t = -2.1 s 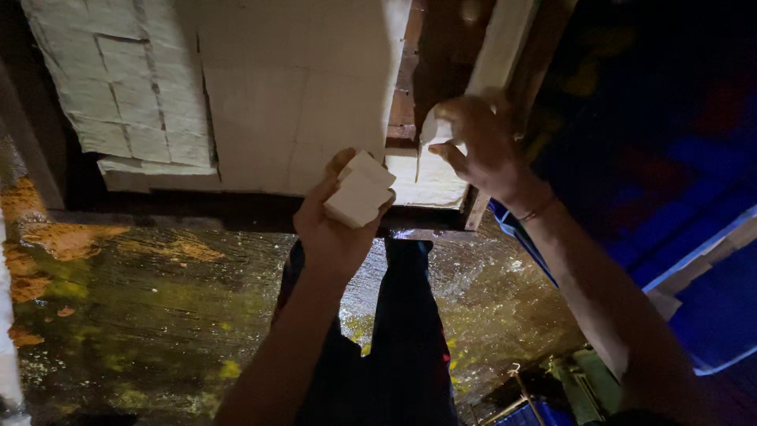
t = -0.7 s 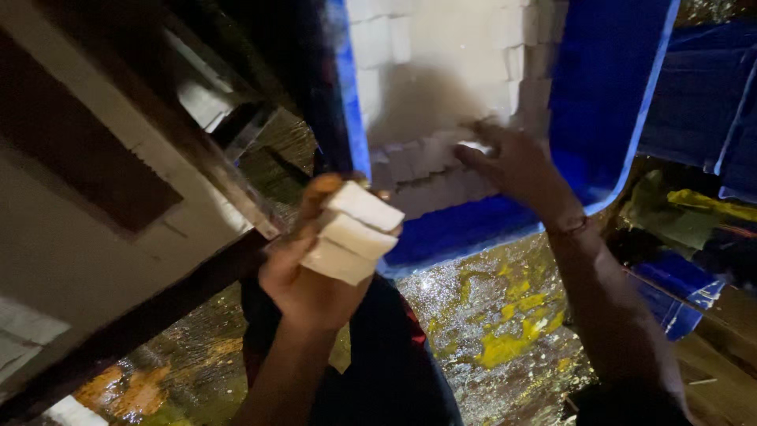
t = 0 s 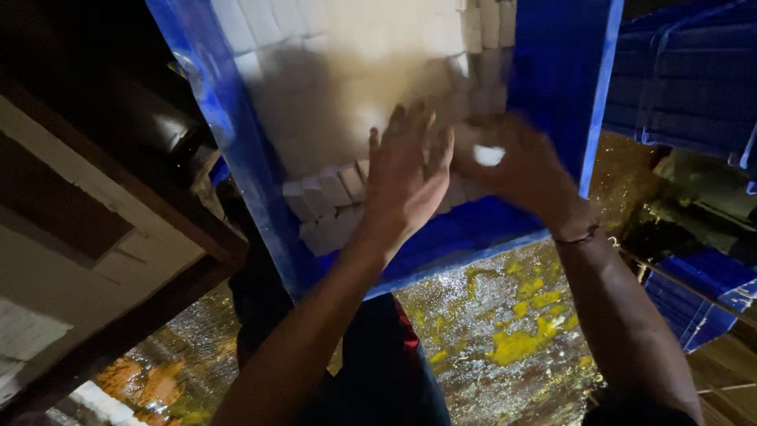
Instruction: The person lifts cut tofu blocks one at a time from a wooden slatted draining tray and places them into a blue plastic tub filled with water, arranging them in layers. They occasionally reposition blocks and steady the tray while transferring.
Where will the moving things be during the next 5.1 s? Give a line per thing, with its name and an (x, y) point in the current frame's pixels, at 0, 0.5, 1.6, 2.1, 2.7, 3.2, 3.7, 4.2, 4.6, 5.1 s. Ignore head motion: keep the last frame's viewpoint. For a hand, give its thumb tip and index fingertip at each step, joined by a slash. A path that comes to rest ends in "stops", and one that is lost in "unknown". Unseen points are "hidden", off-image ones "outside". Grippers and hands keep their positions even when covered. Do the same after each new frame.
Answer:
white tofu blocks: hidden hidden (169, 244) (232, 295) (489, 117) hidden hidden hidden hidden hidden
stack of white tofu blocks: hidden hidden hidden hidden hidden hidden hidden outside outside (27, 83)
left hand: (452, 133)/(434, 107) (449, 219)/(439, 168) (177, 345)/(151, 337) (84, 355)/(56, 334) (500, 149)/(487, 122) (517, 179)/(495, 125) (152, 309)/(132, 289) (111, 329)/(109, 317) (95, 319)/(96, 303) outside
right hand: (463, 161)/(470, 124) (401, 163)/(396, 116) (191, 252)/(153, 240) (248, 321)/(225, 274) (498, 135)/(496, 120) (446, 108)/(425, 90) outside outside outside outside

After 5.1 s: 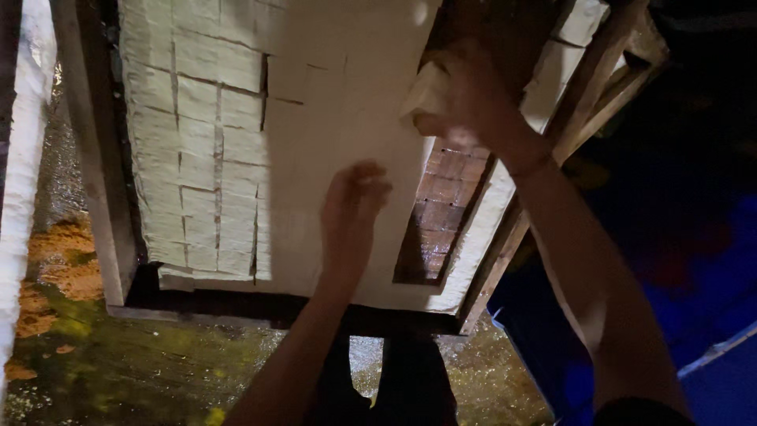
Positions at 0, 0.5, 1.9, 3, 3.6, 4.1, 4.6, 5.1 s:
stack of white tofu blocks: (426, 97) (368, 178) (285, 238) (564, 388) (569, 342) hidden hidden hidden
white tofu blocks: hidden hidden (389, 192) outside hidden hidden hidden hidden
stack of white tofu blocks: hidden hidden hidden hidden hidden hidden (403, 208) (393, 250)
left hand: (373, 186)/(373, 168) (333, 159)/(356, 128) (282, 230)/(306, 204) (652, 425)/(652, 377) (561, 415)/(560, 352) (343, 324)/(352, 294) (311, 311)/(322, 287) (327, 291)/(337, 269)
right hand: (413, 123)/(435, 53) (407, 115)/(418, 79) (372, 220)/(376, 175) outside/(689, 406) (592, 345)/(602, 326) (398, 189)/(414, 158) (398, 229)/(407, 197) (383, 265)/(388, 224)

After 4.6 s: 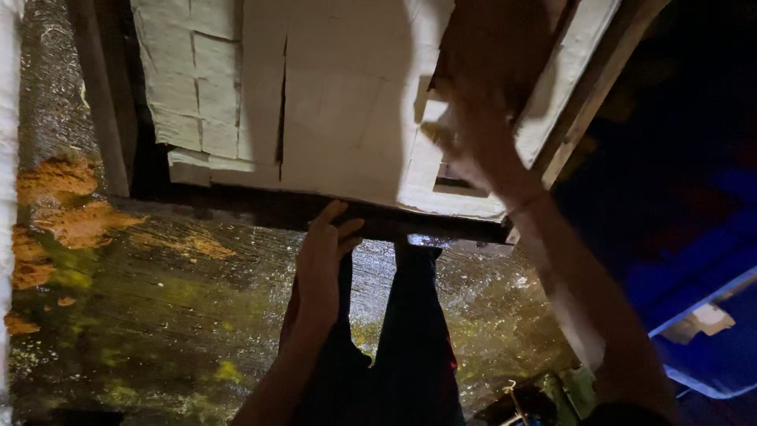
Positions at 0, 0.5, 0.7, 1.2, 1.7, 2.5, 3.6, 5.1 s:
stack of white tofu blocks: (433, 106) (421, 157) (418, 169) (365, 200) (423, 176) (687, 285) hidden hidden
white tofu blocks: hidden hidden hidden hidden (444, 221) (641, 299) hidden hidden
left hand: (329, 226)/(339, 205) (348, 202)/(356, 182) (363, 186)/(370, 168) (335, 182)/(360, 160) (420, 178)/(421, 151) outside/(741, 259) (226, 184)/(213, 160) outside
right hand: (426, 134)/(439, 91) (408, 177)/(417, 124) (406, 193)/(413, 142) (403, 184)/(412, 156) (447, 233)/(467, 201) (671, 282)/(693, 277) outside outside

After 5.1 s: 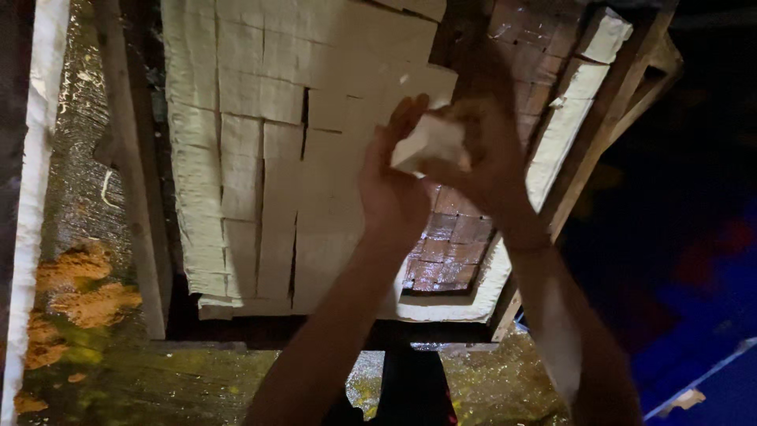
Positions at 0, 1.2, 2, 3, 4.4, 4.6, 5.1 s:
stack of white tofu blocks: (428, 144) (372, 162) (565, 327) (638, 350) hidden hidden hidden
stack of white tofu blocks: hidden hidden hidden hidden (403, 176) (407, 195) (400, 225)
left hand: (379, 135)/(409, 109) (339, 151)/(359, 131) (533, 265)/(576, 254) (625, 356)/(643, 337) (319, 311)/(300, 289) (328, 309)/(310, 289) (365, 285)/(344, 264)
right hand: (420, 165)/(445, 111) (412, 158)/(427, 109) (549, 372)/(592, 304) (639, 360)/(639, 347) (409, 200)/(414, 167) (396, 205)/(407, 166) (389, 235)/(398, 188)

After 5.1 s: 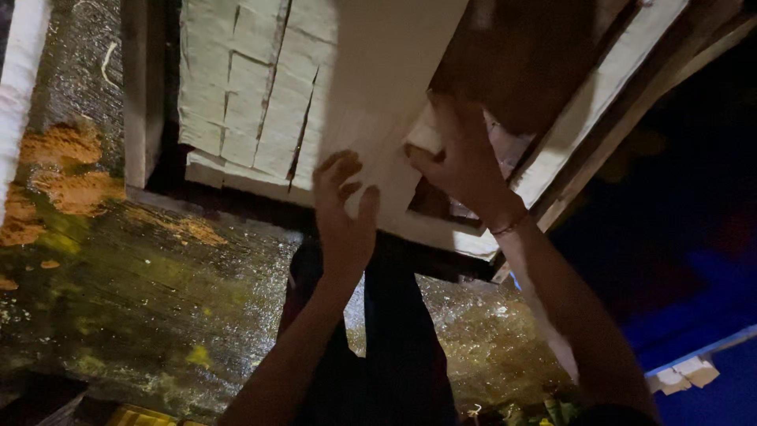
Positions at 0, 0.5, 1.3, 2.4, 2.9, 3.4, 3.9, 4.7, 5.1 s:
stack of white tofu blocks: (423, 133) (403, 165) (336, 190) (415, 251) (622, 372) (682, 330) (661, 315) hidden hidden
white tofu blocks: hidden hidden (407, 185) (597, 386) (591, 311) hidden hidden hidden hidden
left hand: (372, 188)/(354, 157) (373, 148)/(397, 124) (306, 181)/(328, 151) (391, 234)/(424, 224) (608, 358)/(643, 326) (655, 310)/(639, 295) (520, 319)/(509, 299) (228, 173)/(221, 159) (229, 157)/(216, 132)
right hand: (408, 146)/(432, 86) (419, 167)/(425, 111) (388, 191)/(407, 156) (611, 410)/(632, 340) (626, 285)/(635, 270) (656, 329)/(676, 312) (698, 330)/(713, 315) unknown

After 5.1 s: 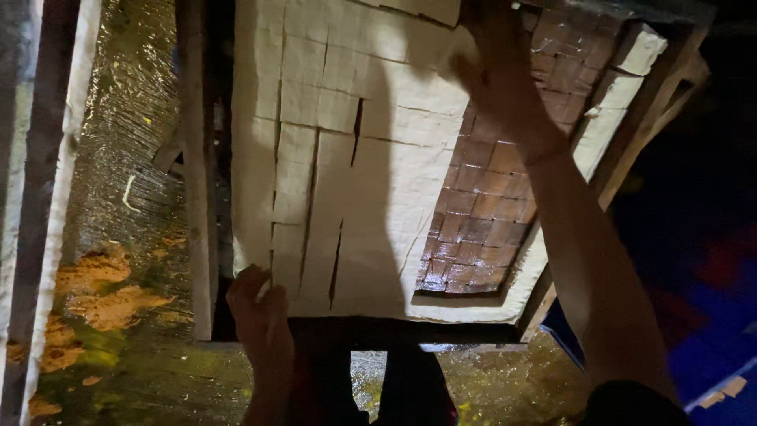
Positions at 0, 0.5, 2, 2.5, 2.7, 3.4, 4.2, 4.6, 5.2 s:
stack of white tofu blocks: (457, 53) (437, 112) (358, 226) (348, 238) (341, 248) (681, 382) (703, 340) (668, 344) hidden
white tofu blocks: hidden hidden (434, 174) (415, 211) (424, 205) (702, 336) hidden hidden hidden
left hand: (277, 289)/(262, 270) (322, 261)/(302, 237) (327, 217)/(345, 187) (314, 232)/(336, 202) (309, 243)/(336, 213) (671, 362)/(692, 352) (724, 318)/(693, 299) (685, 347)/(674, 330) (516, 353)/(519, 327)
right hand: (452, 65)/(466, 17) (430, 130)/(438, 76) (419, 200)/(430, 148) (399, 236)/(406, 196) (419, 232)/(413, 196) (689, 329)/(695, 324) (707, 346)/(713, 335) (681, 347)/(664, 333) (655, 254)/(675, 233)

